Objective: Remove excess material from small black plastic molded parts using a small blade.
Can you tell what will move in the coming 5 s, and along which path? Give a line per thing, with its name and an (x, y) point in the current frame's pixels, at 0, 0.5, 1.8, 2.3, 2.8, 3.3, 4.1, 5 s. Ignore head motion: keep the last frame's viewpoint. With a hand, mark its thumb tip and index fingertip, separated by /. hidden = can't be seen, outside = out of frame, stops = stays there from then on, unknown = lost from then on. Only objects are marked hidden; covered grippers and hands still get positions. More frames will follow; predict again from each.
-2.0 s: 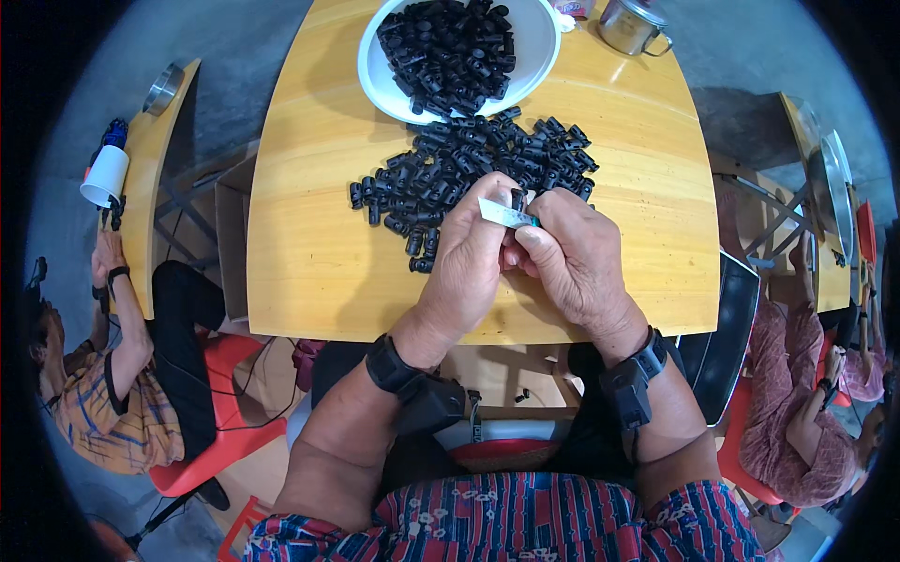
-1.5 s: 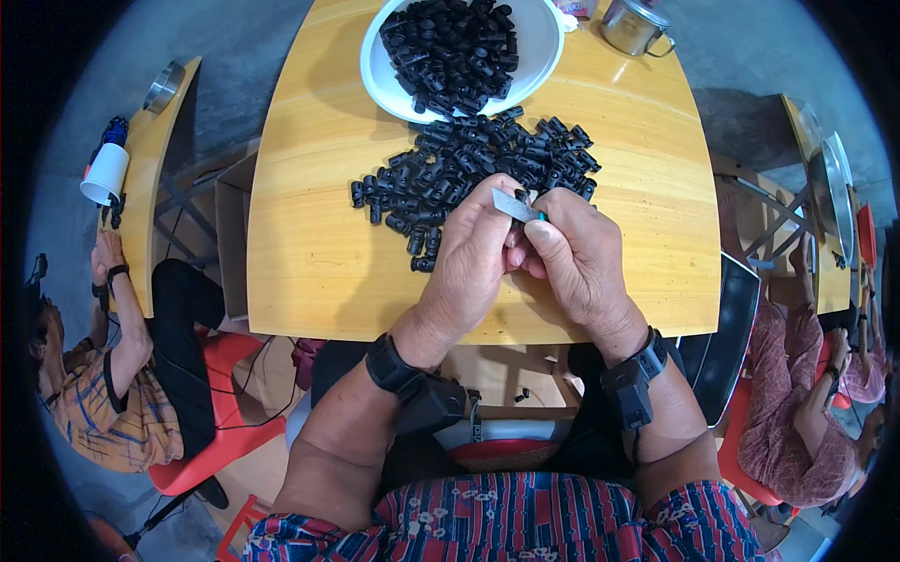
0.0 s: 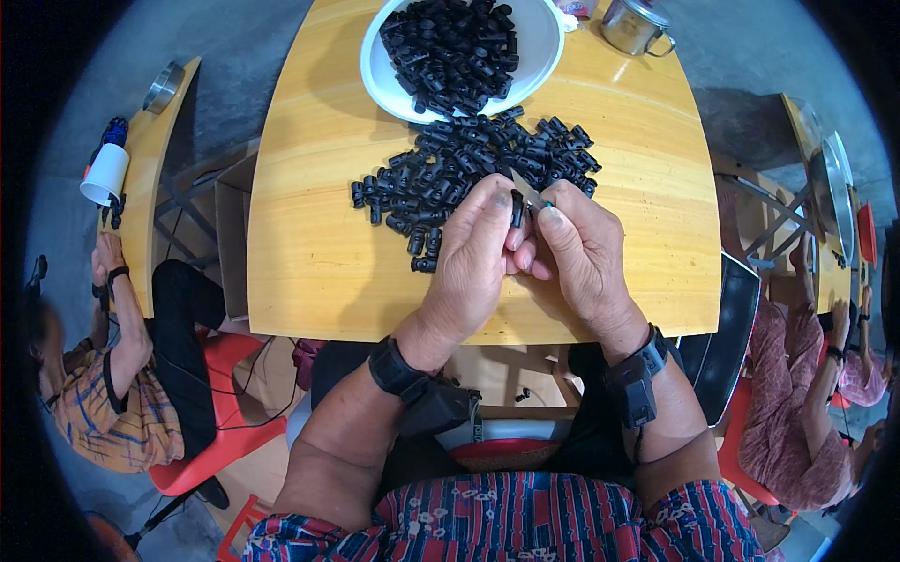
small knife with teal handle: (534, 197) (514, 221) (509, 220) (523, 200) (527, 243) (522, 245) (586, 211) (573, 207)
small black plastic part: (516, 209) (513, 205) (508, 204) (508, 212) hidden hidden (380, 200) hidden
left hand: (501, 190)/(529, 210) (497, 187)/(518, 215) (495, 188)/(516, 216) (492, 191)/(517, 215) (478, 184)/(507, 202) (475, 183)/(502, 203) (362, 166)/(393, 159) (442, 253)/(442, 217)
right hand: (539, 212)/(531, 232) (516, 233)/(531, 234) (514, 232)/(528, 236) (536, 219)/(528, 239) (507, 248)/(508, 203) (510, 248)/(505, 199) (546, 216)/(542, 188) (536, 217)/(528, 191)

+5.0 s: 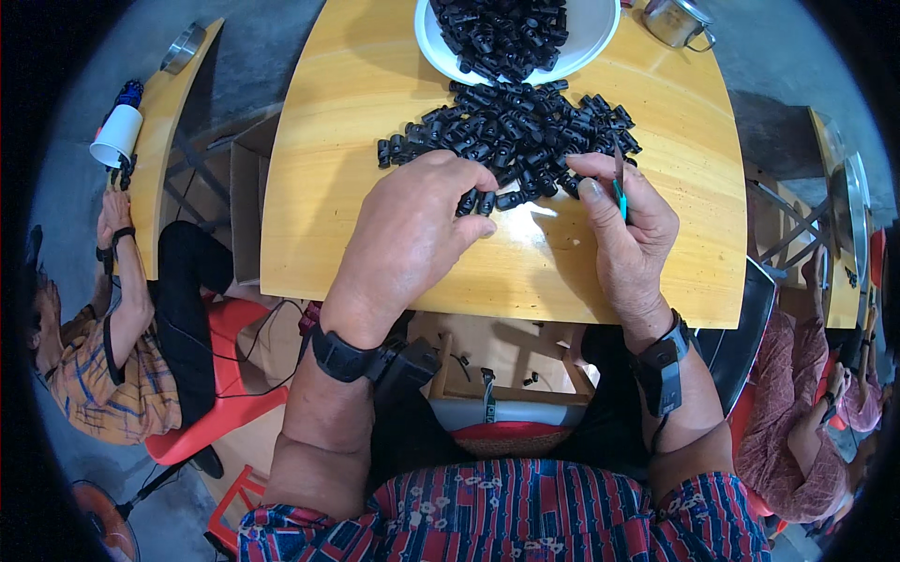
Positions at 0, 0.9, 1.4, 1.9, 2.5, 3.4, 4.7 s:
small knife with teal handle: (620, 187) (611, 190) (620, 202) (606, 216) (634, 204) (630, 191) (559, 187)
small black plastic part: (465, 202) (566, 188) (566, 193) (562, 198) (578, 180) (583, 192) (563, 171)
left hand: (483, 220)/(488, 184) (554, 177)/(562, 177) (545, 170)/(561, 196) (551, 169)/(554, 202) (561, 181)/(579, 195) (569, 180)/(574, 198) (545, 161)/(556, 187)
right hand: (583, 193)/(577, 167) (555, 208)/(564, 172) (558, 218)/(569, 179) (559, 223)/(571, 180) (577, 204)/(586, 167) (558, 223)/(576, 160) (559, 198)/(575, 206)

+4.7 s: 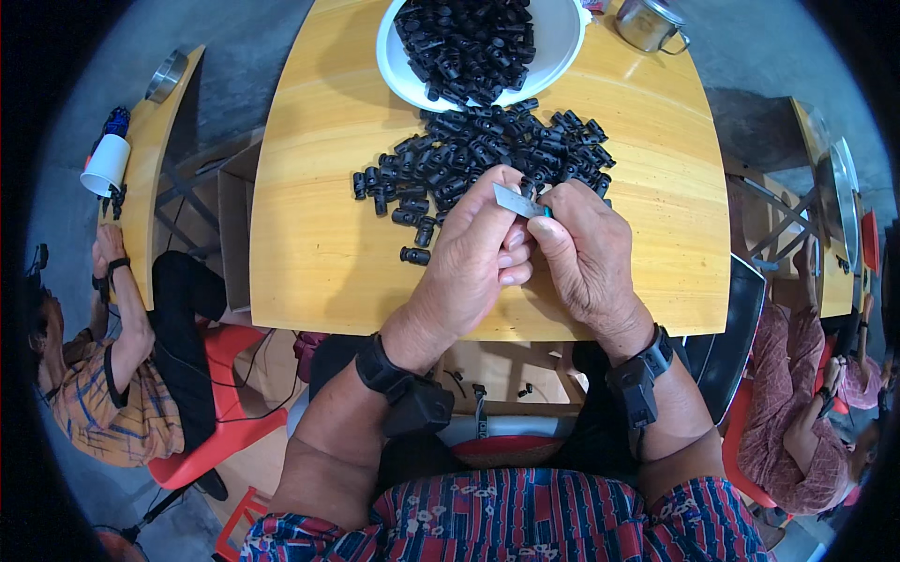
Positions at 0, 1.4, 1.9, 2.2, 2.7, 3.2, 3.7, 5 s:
small knife with teal handle: (527, 207) (522, 205) (556, 186) (565, 184) (581, 181) (585, 180) (580, 186) (574, 184)
small black plastic part: (529, 191) (523, 192) (519, 199) (461, 185) hidden hidden hidden hidden
small black plastic part: (415, 256) (415, 256) (415, 256) (415, 256) (415, 256) (415, 256) (427, 219) (531, 208)
left hand: (509, 182)/(523, 208) (510, 190)/(523, 191) (501, 188)/(525, 209) (443, 167)/(474, 191) (385, 206)/(387, 221) (439, 248)/(414, 221) (454, 229)/(440, 217) (519, 209)/(530, 206)
right hand: (527, 219)/(546, 224) (521, 218)/(541, 221) (558, 204)/(553, 223) (576, 197)/(558, 222) (584, 186)/(565, 217) (589, 186)/(563, 211) (587, 192)/(560, 214) (552, 211)/(518, 189)

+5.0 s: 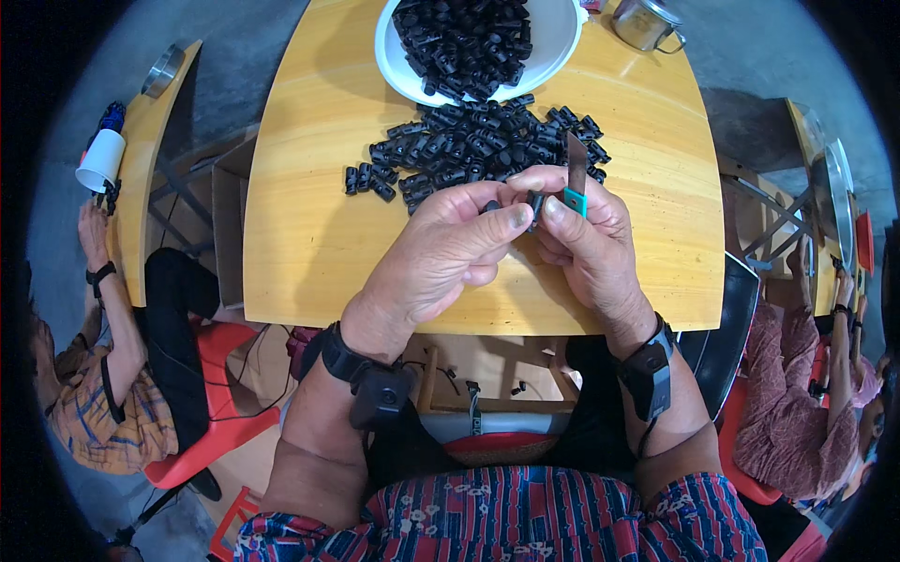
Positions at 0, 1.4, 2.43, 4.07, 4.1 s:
small knife with teal handle: (575, 183) (574, 204) (516, 212) stops
small black plastic part: (533, 207) (534, 207) (516, 194) stops
left hand: (520, 208)/(530, 204) (519, 190)/(547, 190) (494, 175)/(516, 209) stops
right hand: (553, 210)/(519, 187) (522, 239)/(521, 182) (512, 231)/(535, 224) (511, 230)/(526, 222) (512, 229)/(527, 222)

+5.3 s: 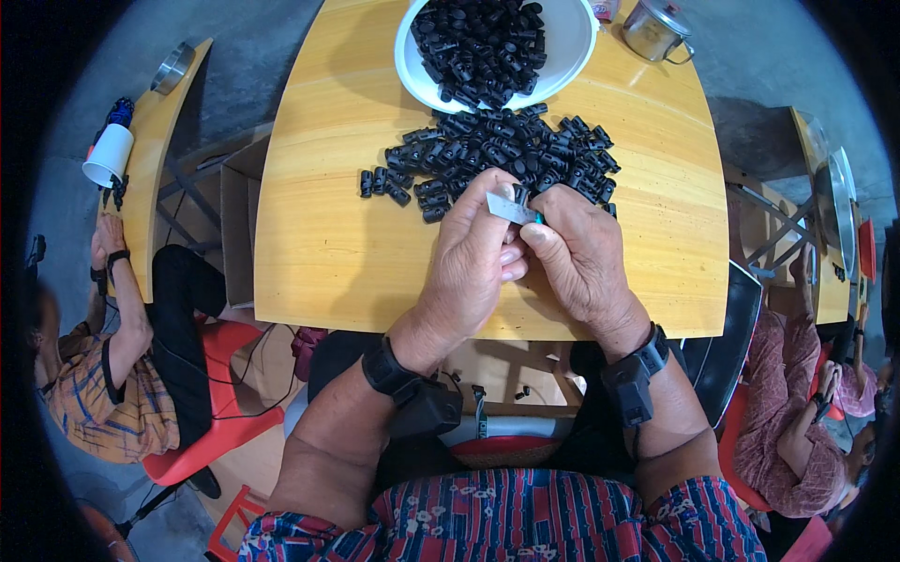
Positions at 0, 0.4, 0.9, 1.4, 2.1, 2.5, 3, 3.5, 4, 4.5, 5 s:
small knife with teal handle: (519, 212) (520, 212) (593, 206) (543, 240) (584, 207) (588, 210) (513, 230) (500, 227) (577, 204) (574, 192) (583, 196)
small black plastic part: (520, 197) (523, 198) (523, 196) (518, 176) (539, 198) (489, 183) hidden hidden hidden hidden hidden
small black plastic part: hidden hidden hidden hidden hidden (479, 218) (410, 205) (417, 204) (460, 198) (482, 201) (486, 196)
left hand: (500, 182)/(520, 208) (500, 182)/(522, 210) (505, 180)/(527, 200) (500, 170)/(520, 193) (520, 175)/(546, 200) (475, 165)/(502, 194) (402, 155)/(418, 175) (410, 152)/(425, 172) (500, 186)/(502, 178) (524, 196)/(529, 188) (521, 190)/(525, 183)
right hand: (520, 227)/(535, 228) (519, 228)/(538, 228) (561, 217)/(556, 197) (539, 245)/(531, 191) (535, 228)/(543, 176) (539, 219)/(546, 173) (519, 244)/(509, 221) (515, 241)/(512, 218) (536, 213)/(543, 194) (538, 217)/(539, 203) (534, 220)/(538, 199)

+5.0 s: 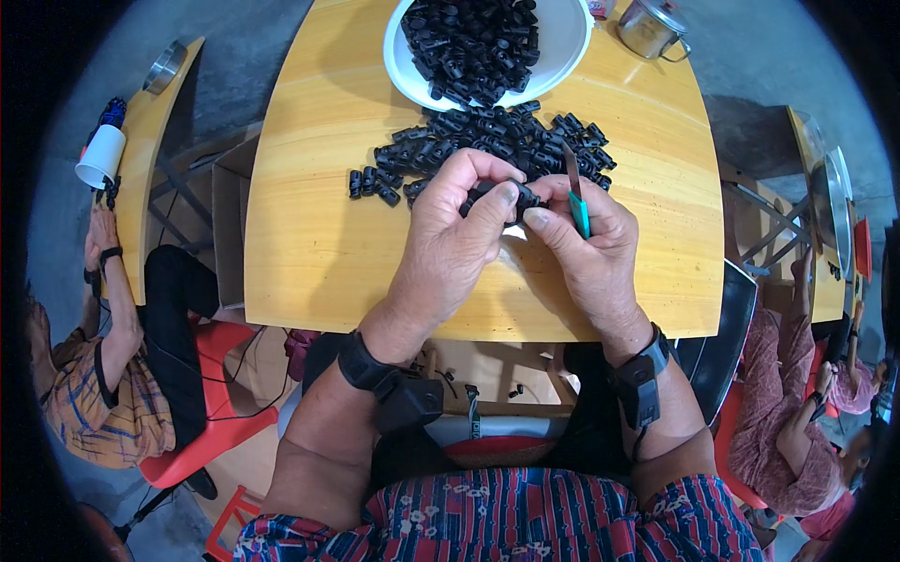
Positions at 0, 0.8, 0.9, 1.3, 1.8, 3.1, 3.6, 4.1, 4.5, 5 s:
small knife with teal handle: (577, 195) (591, 188) (590, 187) (587, 185) (580, 194) (524, 204) (519, 206) (522, 206) (519, 208) hidden
small black plastic part: (477, 195) (509, 242) (508, 246) (510, 249) hidden hidden (500, 239) stops
small black plastic part: (526, 200) (542, 202) (542, 203) (544, 206) (536, 197) (526, 190) stops
left hand: (513, 189)/(517, 182) (514, 190)/(538, 206) (521, 194)/(537, 214) (532, 205)/(554, 205) (520, 188)/(539, 195) (507, 188)/(524, 184) (507, 190)/(518, 189) (508, 193)/(520, 190) stops
right hand: (526, 220)/(530, 199) (557, 209)/(542, 184) (556, 208)/(540, 181) (556, 206)/(536, 184) (577, 203)/(561, 200) (529, 219)/(541, 225) (524, 222)/(543, 222) stops

